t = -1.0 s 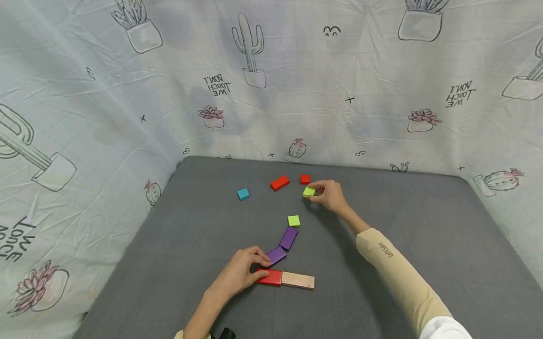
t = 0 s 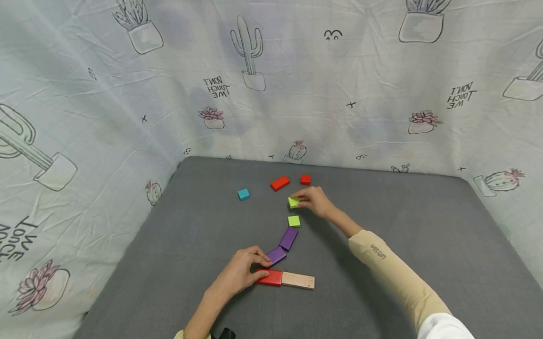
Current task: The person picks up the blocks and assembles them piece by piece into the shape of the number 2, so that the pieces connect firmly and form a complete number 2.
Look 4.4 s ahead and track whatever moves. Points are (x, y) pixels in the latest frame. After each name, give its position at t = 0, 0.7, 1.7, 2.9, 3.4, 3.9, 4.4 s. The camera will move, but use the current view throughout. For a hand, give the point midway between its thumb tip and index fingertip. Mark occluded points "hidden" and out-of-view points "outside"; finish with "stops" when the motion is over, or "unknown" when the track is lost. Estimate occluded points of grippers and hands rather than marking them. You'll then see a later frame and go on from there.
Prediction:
small lime green block: (294, 202) (290, 207) (288, 211) stops
right hand: (291, 203) (287, 208) (291, 202) (305, 182) (311, 180) (302, 176) (295, 175)

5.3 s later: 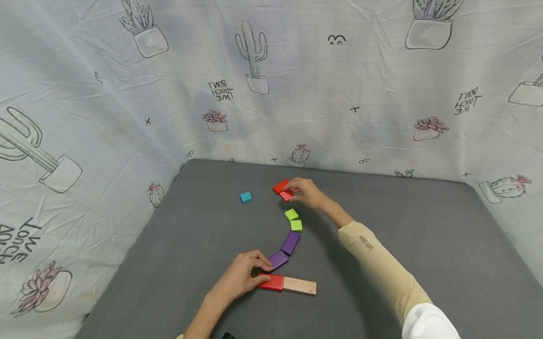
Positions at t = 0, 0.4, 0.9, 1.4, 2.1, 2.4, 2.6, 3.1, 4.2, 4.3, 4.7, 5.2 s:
small red square block: (286, 195) (286, 200) (280, 207) stops
red rectangular block: (282, 186) (282, 186) (282, 186) (282, 186) (282, 186) (279, 189) (283, 190) (300, 184) (297, 185) (295, 186) (285, 190) (268, 205)
right hand: (284, 197) (282, 200) (276, 208) (277, 208) (284, 188) (282, 189) (282, 189) (297, 185) (293, 186) (291, 187) (280, 193) (263, 209)

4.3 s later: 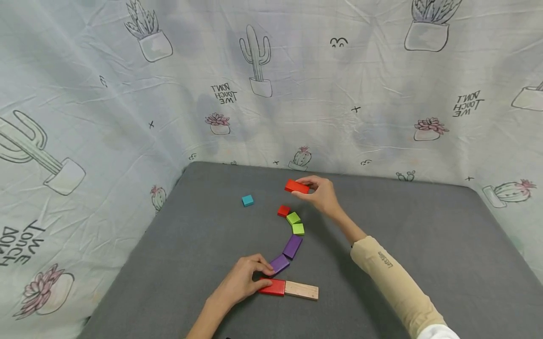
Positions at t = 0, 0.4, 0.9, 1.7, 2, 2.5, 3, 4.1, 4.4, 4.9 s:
red rectangular block: (297, 187) (287, 192) (270, 207) (268, 214) (266, 211) stops
right hand: (293, 189) (282, 195) (265, 211) (263, 217) (262, 215) (262, 215) (271, 212) (268, 196) (246, 195) (249, 201)

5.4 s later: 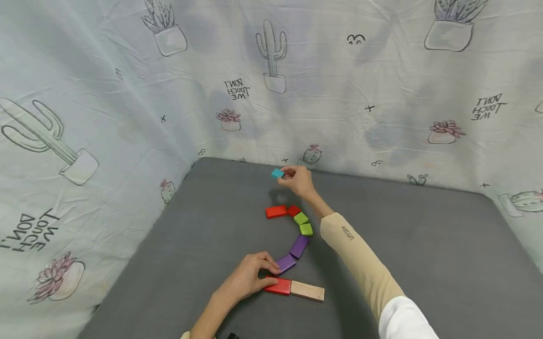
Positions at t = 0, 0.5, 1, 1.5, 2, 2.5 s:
small blue block: (278, 173) (274, 180) (258, 202) (258, 218) (261, 218) (263, 220)
right hand: (276, 177) (273, 184) (257, 205) (256, 219) stops

